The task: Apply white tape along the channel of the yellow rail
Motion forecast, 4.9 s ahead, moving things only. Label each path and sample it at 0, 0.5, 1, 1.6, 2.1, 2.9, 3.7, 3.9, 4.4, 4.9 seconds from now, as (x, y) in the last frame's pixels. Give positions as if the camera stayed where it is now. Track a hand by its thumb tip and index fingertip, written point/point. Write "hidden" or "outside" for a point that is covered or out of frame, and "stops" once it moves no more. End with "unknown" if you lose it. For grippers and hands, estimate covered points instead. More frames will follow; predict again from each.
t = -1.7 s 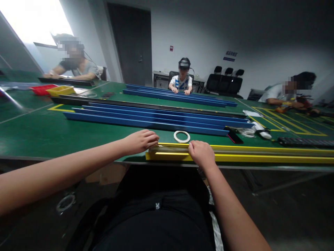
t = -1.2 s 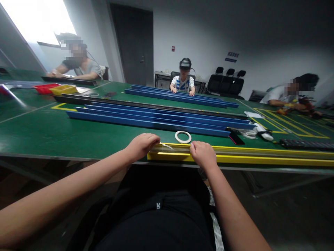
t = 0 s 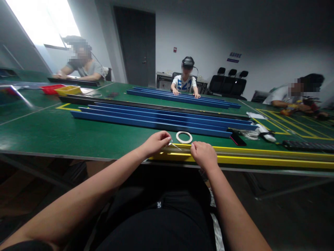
white tape backing strip: (173, 146) (172, 145) (175, 148) (179, 148) (196, 143) (201, 148) (203, 149) (205, 150) (206, 150) (208, 149)
left hand: (172, 139)/(171, 141) (173, 138)/(172, 139) (174, 145)/(174, 145) (177, 150)/(177, 140) (180, 159)/(181, 142) (180, 158)/(181, 144) (181, 159)/(181, 144) (183, 159)/(181, 144) (198, 160)/(194, 145) (196, 162)/(192, 146)
right hand: (193, 145)/(195, 150) (193, 145)/(195, 150) (185, 149)/(184, 144) (180, 146)/(177, 146) (197, 141)/(195, 143) (205, 143)/(205, 139) (208, 145)/(213, 148) (211, 145)/(211, 143) (208, 147)/(213, 148) (214, 145)/(210, 144)

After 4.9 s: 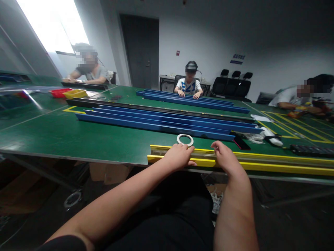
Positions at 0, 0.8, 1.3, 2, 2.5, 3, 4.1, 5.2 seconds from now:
long yellow channel rail: (244, 161) (241, 162) (242, 163) (242, 163) (241, 163) (241, 163) (239, 163) (237, 162)
left hand: (196, 167)/(193, 149) (178, 166)/(178, 150) stops
right hand: (215, 149)/(211, 148) (215, 152)/(210, 148) (210, 150)/(211, 151) (211, 152)/(211, 152) (212, 152)/(209, 150) (207, 152)/(205, 148) (208, 147)/(206, 145) (205, 149)/(200, 146)

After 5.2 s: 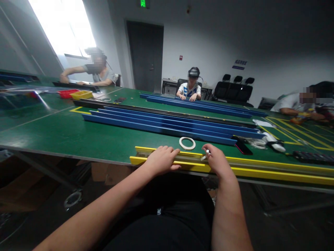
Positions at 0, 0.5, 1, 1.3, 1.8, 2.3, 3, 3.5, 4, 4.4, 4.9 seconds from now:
white tape backing strip: (206, 154) (214, 155) (217, 154) (219, 154) (219, 155) (224, 156) (224, 157) stops
right hand: (207, 152)/(202, 150) (207, 151)/(215, 157) (213, 152)/(214, 152) (214, 150)/(216, 153) (214, 154)/(218, 155) (224, 154)/(222, 153) (219, 157)/(222, 157) (227, 158)/(223, 156) (229, 158)/(225, 155) (225, 158)/(225, 158) (228, 159)/(224, 157)

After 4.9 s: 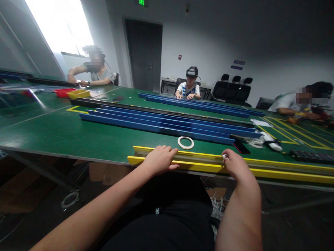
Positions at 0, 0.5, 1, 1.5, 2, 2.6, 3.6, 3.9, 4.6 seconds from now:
long yellow channel rail: (238, 166) (240, 166) (240, 166) (238, 166) (234, 165) (231, 165) (231, 165) (231, 165) (229, 164)
white tape backing strip: (224, 158) (217, 155) (217, 155) (219, 156) (231, 156) (233, 158) stops
left hand: (178, 167)/(178, 152) (178, 167)/(177, 151) (177, 167)/(178, 152) (178, 167)/(178, 151) (178, 167)/(177, 152) (178, 167)/(178, 151) (178, 167)/(178, 152) (178, 167)/(178, 152) (214, 172)/(202, 157)
right hand: (225, 158)/(222, 157) (216, 156)/(214, 155) (216, 155)/(213, 154) (219, 158)/(216, 155) (230, 159)/(227, 156) (231, 159)/(230, 160) (236, 161)/(232, 160) (233, 160)/(231, 159) (232, 159)/(232, 159)

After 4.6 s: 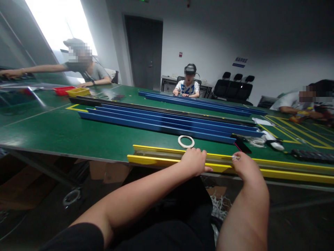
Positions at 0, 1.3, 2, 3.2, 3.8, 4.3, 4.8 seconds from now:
long yellow channel rail: (230, 164) (212, 161) (201, 160) (202, 160) (193, 159) (172, 157) (161, 154)
white tape backing strip: (235, 158) (218, 158) (214, 158) (218, 158) (217, 158) (215, 159) (214, 158)
left hand: (215, 171)/(203, 157) (178, 166)/(174, 151) (144, 158)/(146, 143) (210, 170)/(198, 156) (191, 167)/(184, 154) (166, 163)/(165, 148) (151, 159)/(152, 143)
right hand: (233, 159)/(233, 158) (215, 157)/(216, 158) (216, 160)/(212, 156) (218, 157)/(215, 156) (220, 159)/(215, 156) (218, 159)/(215, 157) (216, 156)/(216, 157)

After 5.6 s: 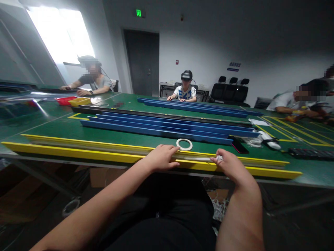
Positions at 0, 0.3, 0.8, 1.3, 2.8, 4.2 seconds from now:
long yellow channel rail: (159, 158) (160, 156) (159, 156) (152, 156) (129, 154) (130, 154)
left hand: (179, 165)/(181, 149) (200, 170)/(196, 152) (201, 170)/(191, 155) (192, 169)/(185, 155) (162, 164)/(161, 150) (161, 164)/(161, 150)
right hand: (213, 158)/(217, 160) (216, 158)/(214, 157) (214, 159)/(215, 159) (216, 161)/(211, 158) stops

